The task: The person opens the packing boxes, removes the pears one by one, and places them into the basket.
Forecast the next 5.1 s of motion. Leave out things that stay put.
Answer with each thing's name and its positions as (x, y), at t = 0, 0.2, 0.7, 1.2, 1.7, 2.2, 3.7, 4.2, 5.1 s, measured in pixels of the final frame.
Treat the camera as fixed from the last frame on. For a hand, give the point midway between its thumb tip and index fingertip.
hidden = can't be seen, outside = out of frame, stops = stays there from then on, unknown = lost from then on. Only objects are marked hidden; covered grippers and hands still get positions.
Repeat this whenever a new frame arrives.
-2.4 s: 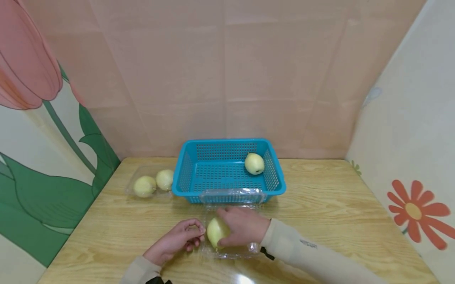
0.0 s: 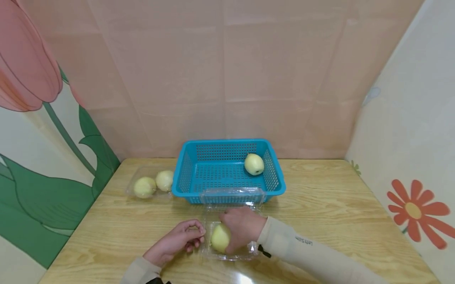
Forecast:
pale yellow pear: (222, 237) (223, 237) (227, 235) (233, 234) (242, 234) (251, 230) (280, 193) (273, 181) (256, 168)
right hand: (234, 241) (236, 241) (239, 239) (244, 236) (253, 237) (262, 234) (290, 196) (283, 185) (264, 171)

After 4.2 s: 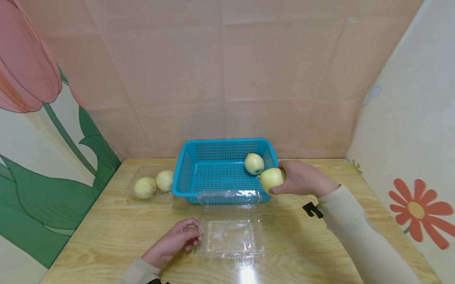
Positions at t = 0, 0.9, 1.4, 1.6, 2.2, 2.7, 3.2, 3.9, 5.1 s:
pale yellow pear: (273, 181) (256, 168) (252, 169) (253, 170) (256, 174) (257, 176) (256, 179) stops
right hand: (283, 185) (264, 171) (259, 169) (260, 168) (263, 171) (263, 174) (265, 174) (268, 170) (269, 218)

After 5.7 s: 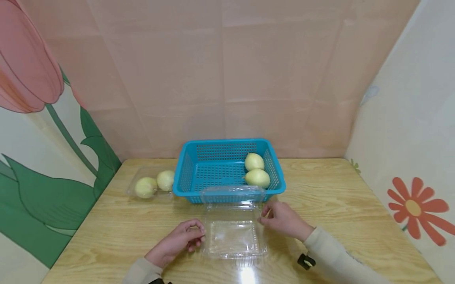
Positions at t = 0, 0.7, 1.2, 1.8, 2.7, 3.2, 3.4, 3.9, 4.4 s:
clear plastic clamshell box: (234, 226) (238, 226) (249, 226) (281, 223) (309, 218) (316, 207) (315, 203) (311, 194) (311, 189)
left hand: (213, 234) (216, 236) (209, 229) (198, 221) (178, 206) (172, 203) (172, 202) (168, 203) (167, 203)
right hand: (269, 220) (273, 223) (286, 224) (315, 219) (341, 214) (353, 210) (351, 205) (343, 190) (343, 182)

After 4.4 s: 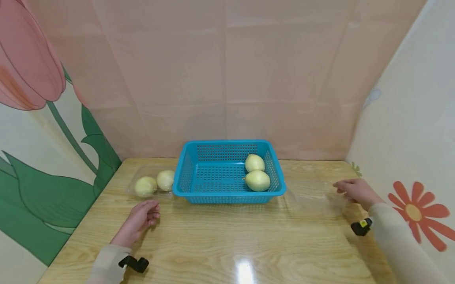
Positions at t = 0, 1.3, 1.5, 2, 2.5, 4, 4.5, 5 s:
clear plastic box with two pears: (153, 183) (153, 183) (153, 183) (153, 182) (152, 184) (148, 192) (146, 195) (145, 202)
left hand: (166, 203) (152, 196) (149, 195) (144, 194) (139, 196) (129, 200) (126, 207) (124, 212)
right hand: (344, 184) (349, 178) (335, 184) (293, 223) (289, 224) (289, 230) (288, 233) (288, 234)

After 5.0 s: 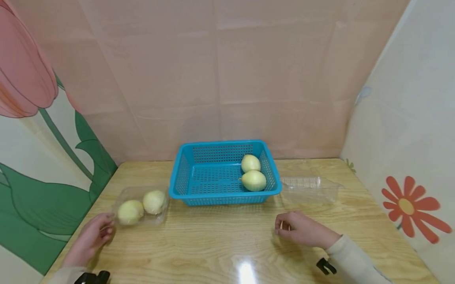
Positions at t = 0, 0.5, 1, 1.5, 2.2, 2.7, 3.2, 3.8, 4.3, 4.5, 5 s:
clear plastic box with two pears: (141, 206) (143, 213) (147, 221) (155, 226) (175, 228) (196, 228) (217, 228) (231, 225) stops
left hand: (121, 216) (121, 223) (123, 234) (129, 239) (152, 244) (173, 242) (195, 242) (211, 241) stops
right hand: (285, 233) (284, 233) (284, 234) (285, 235) (284, 236) (281, 237) (269, 239) (239, 248) (224, 248) stops

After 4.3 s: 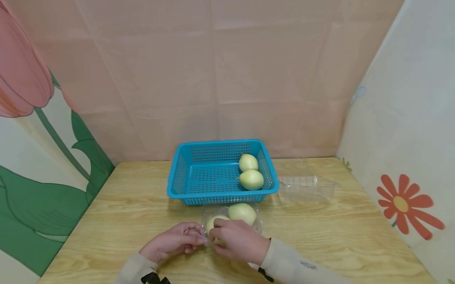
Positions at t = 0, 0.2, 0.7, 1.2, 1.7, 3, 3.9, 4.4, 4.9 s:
clear plastic box with two pears: (231, 223) (231, 223) (232, 224) (232, 223) (232, 224) (221, 226) stops
left hand: (211, 240) (211, 240) (211, 240) (211, 240) (212, 239) (200, 242) stops
right hand: (222, 246) (221, 248) (219, 245) (214, 243) (211, 239) (244, 237) (257, 238) (263, 240) (263, 238)

